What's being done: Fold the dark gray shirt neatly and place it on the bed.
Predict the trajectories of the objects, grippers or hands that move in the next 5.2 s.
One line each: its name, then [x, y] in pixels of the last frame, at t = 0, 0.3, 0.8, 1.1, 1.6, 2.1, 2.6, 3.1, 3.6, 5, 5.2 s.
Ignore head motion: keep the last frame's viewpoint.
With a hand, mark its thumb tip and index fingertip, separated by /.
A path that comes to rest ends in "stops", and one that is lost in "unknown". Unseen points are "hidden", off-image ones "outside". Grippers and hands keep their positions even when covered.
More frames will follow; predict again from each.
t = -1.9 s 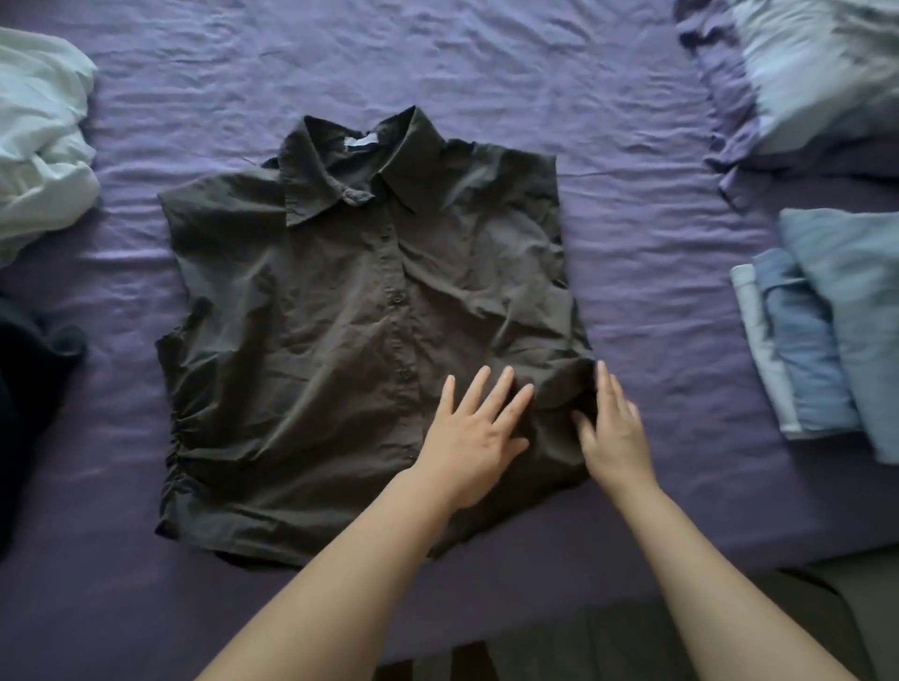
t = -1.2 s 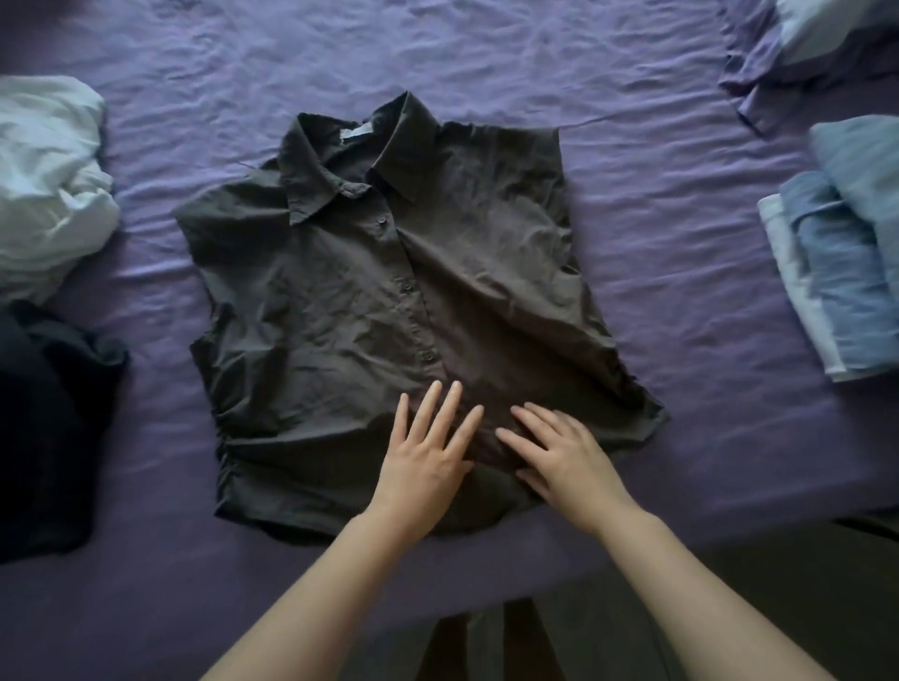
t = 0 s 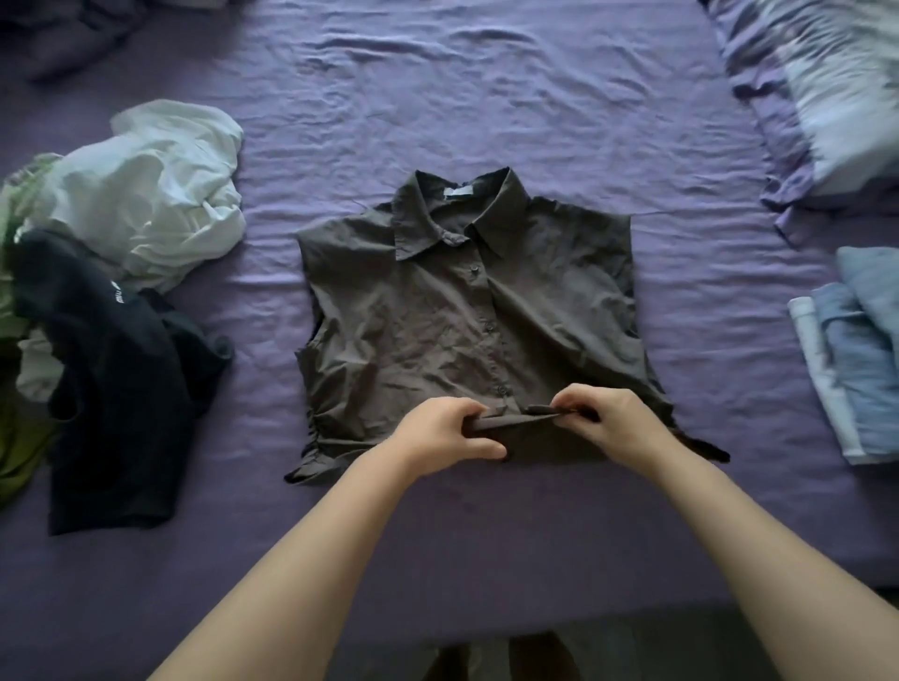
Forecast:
dark gray collared shirt: [478, 330] [481, 312] [481, 278] [477, 283] [489, 283] [462, 290] [480, 287] [480, 287] [477, 277] [501, 222] [524, 220]
left hand: [504, 445]/[490, 417] [483, 339]/[450, 346] [435, 177]/[424, 188] [433, 204]/[426, 190] [496, 210]/[487, 198] [524, 245]/[503, 223] [498, 264]/[479, 242] [440, 244]/[429, 222] [317, 238]/[307, 242] [368, 148]/[423, 173] [457, 128]/[506, 158]
right hand: [555, 421]/[550, 408] [543, 324]/[563, 323] [511, 169]/[534, 178] [499, 164]/[518, 172] [495, 186]/[518, 186] [551, 187]/[583, 178] [524, 251]/[531, 231] [481, 242]/[496, 226] [349, 278]/[362, 261] [387, 213]/[389, 152] [490, 212]/[482, 158]

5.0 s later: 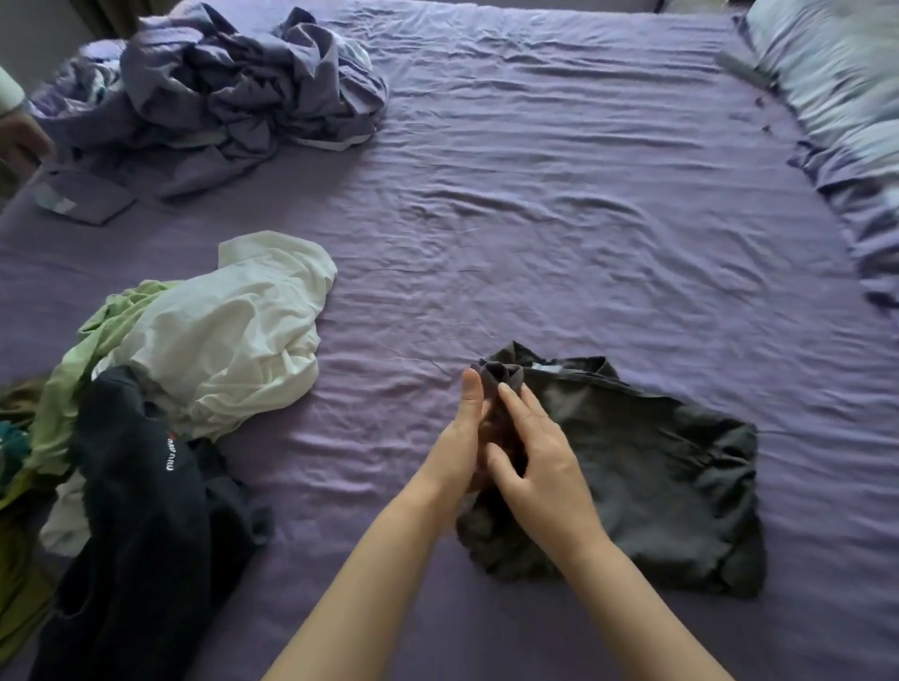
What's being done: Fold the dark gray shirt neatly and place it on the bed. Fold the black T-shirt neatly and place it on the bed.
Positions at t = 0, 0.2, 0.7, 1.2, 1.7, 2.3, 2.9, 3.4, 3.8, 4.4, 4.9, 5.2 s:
dark gray collared shirt: [618, 477] [645, 475] [667, 485] [651, 480] [645, 480] [743, 455] [761, 484] [746, 415] stops
black T-shirt: [140, 527] [140, 527] [140, 527] [140, 527] [140, 527] [140, 527] [140, 527] [140, 527] [140, 527] [140, 527] [162, 539] [82, 543]
left hand: [476, 375]/[530, 400] [588, 382]/[637, 413] [674, 475]/[664, 435] [662, 477]/[624, 431] [599, 459]/[569, 413] [703, 411]/[679, 362] [725, 462]/[707, 415] [699, 525]/[668, 499] [521, 585]/[498, 559] [108, 631]/[108, 587] [11, 564]/[21, 557] outside
right hand: [483, 442]/[496, 374] [601, 450]/[599, 386] [740, 480]/[742, 424] [679, 469]/[676, 445] [694, 483]/[720, 431] [820, 442]/[839, 387] [842, 509]/[859, 466] [731, 539]/[731, 519] [578, 599]/[573, 567] [239, 620]/[252, 576] [162, 527]/[158, 512] [95, 505]/[61, 506]

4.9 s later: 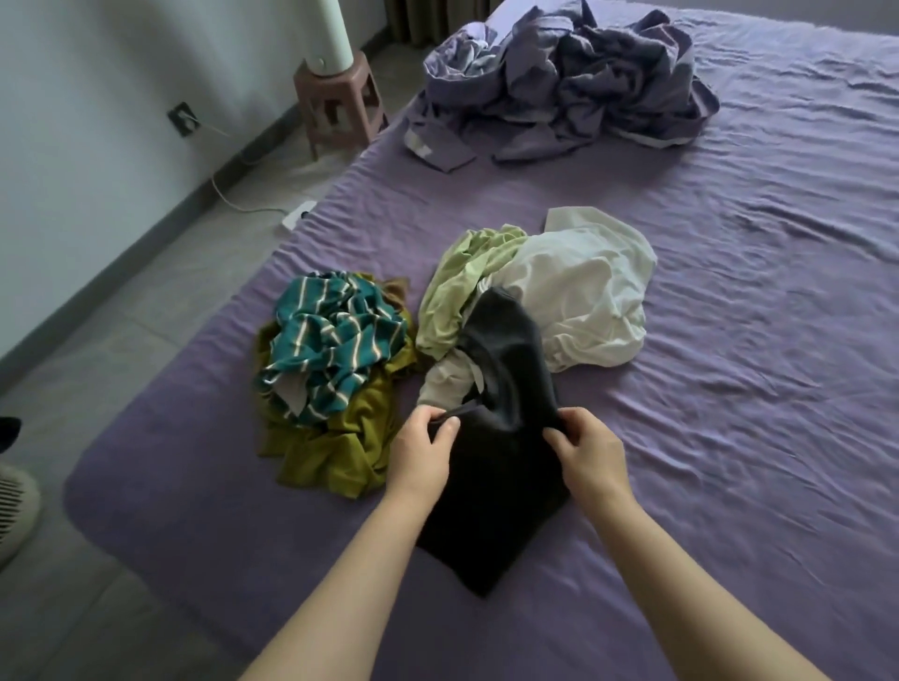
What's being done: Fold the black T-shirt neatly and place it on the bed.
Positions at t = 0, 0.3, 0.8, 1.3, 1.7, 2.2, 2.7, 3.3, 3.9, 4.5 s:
black T-shirt: [499, 442] [541, 419] outside hidden hidden hidden hidden hidden hidden outside
left hand: [451, 415]/[446, 413] [522, 307]/[513, 301] unknown
right hand: [549, 431]/[546, 418] [619, 391]/[623, 381] unknown

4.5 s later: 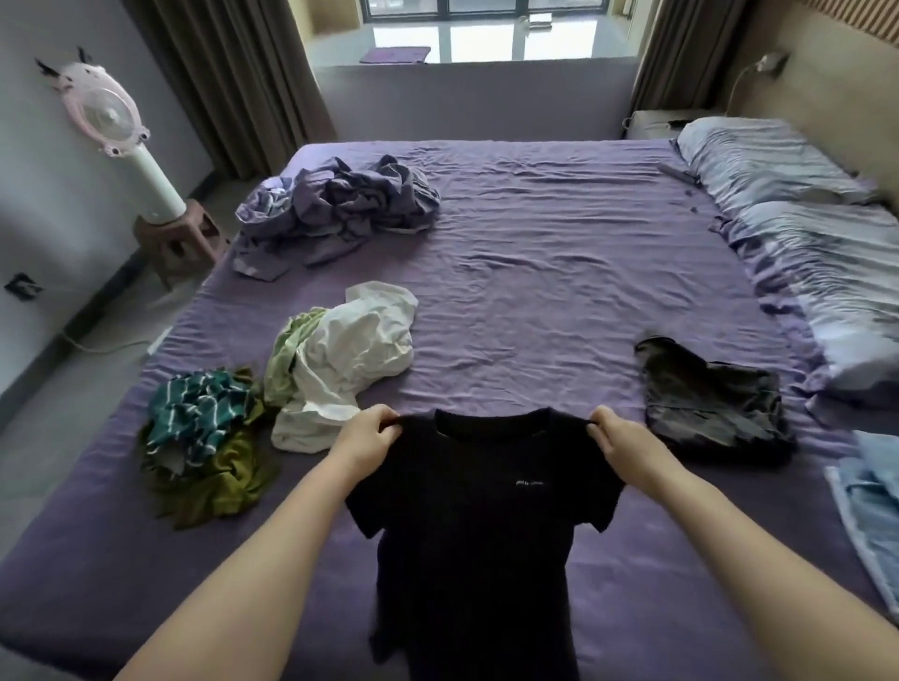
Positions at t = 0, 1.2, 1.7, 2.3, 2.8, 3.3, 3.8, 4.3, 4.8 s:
black T-shirt: [480, 541] [483, 439] [480, 445] [486, 449] [496, 463] [496, 463] [491, 466] [486, 478] [474, 483]
left hand: [398, 426]/[400, 427] [442, 361]/[438, 358] [523, 437]/[522, 428] [540, 433]/[538, 409] [468, 475]/[466, 456] [415, 438]/[405, 415] [379, 421]/[381, 420] [397, 516]/[395, 494] [397, 578]/[397, 561]
right hand: [589, 423]/[598, 431] [551, 370]/[556, 371] [560, 399]/[568, 397] [591, 416]/[597, 386] [521, 456]/[527, 456] [455, 502]/[459, 479] [424, 483]/[430, 462] [444, 543]/[447, 507] [415, 612]/[417, 573]

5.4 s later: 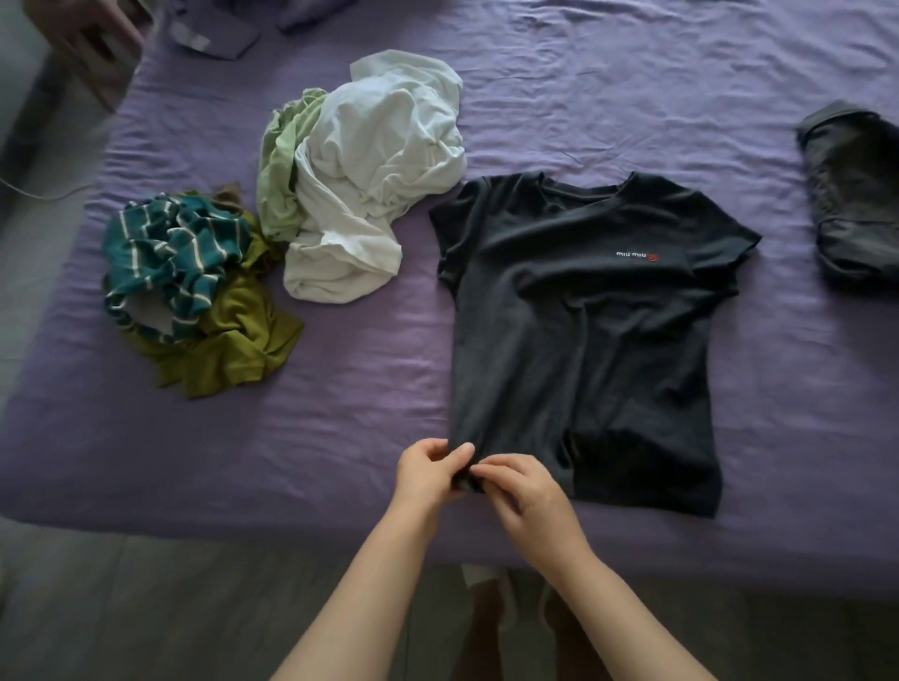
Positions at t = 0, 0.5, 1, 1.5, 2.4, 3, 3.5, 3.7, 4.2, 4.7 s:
black T-shirt: [587, 340] [579, 338] [579, 338] [590, 337] [568, 346] [567, 318] [567, 318] [584, 303] [571, 283] [592, 284]
left hand: [473, 445]/[466, 451] [494, 443]/[505, 408] [585, 432]/[600, 409] [664, 437]/[677, 406] [648, 449]/[667, 391] [689, 291]/[693, 250] [673, 202]/[681, 170] [673, 188]/[669, 181] [692, 251]/[677, 232] [620, 241]/[607, 227]
right hand: [490, 482]/[472, 468] [584, 469]/[571, 434] [668, 450]/[708, 421] [725, 444]/[731, 442] [726, 423]/[724, 388] [714, 276]/[752, 257] [731, 236]/[756, 206] [735, 241]/[753, 209] [714, 251]/[744, 216] [682, 222]/[679, 215]

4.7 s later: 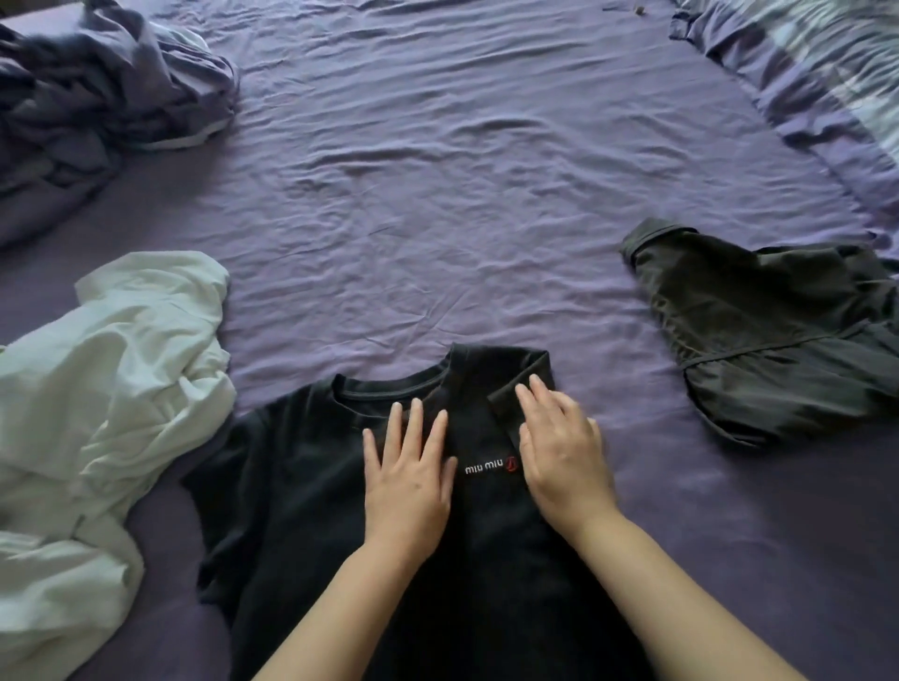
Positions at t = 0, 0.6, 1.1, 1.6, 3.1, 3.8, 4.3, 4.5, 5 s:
black T-shirt: [428, 541] [410, 552] [363, 557] [395, 559] [436, 628] [418, 561] [406, 494] [410, 491] [412, 489]
left hand: [453, 456]/[441, 424] [285, 487]/[240, 453] [173, 460]/[179, 472] [267, 466]/[264, 431] outside [391, 565]/[380, 540] [354, 388]/[356, 385] [365, 392]/[360, 370] [369, 498]/[354, 407]
right hand: [517, 427]/[518, 400] [351, 479]/[371, 430] [241, 526]/[263, 446] [330, 531]/[352, 478] outside [490, 519]/[483, 506] [452, 374]/[459, 361] [452, 382]/[461, 358] [503, 459]/[480, 407]

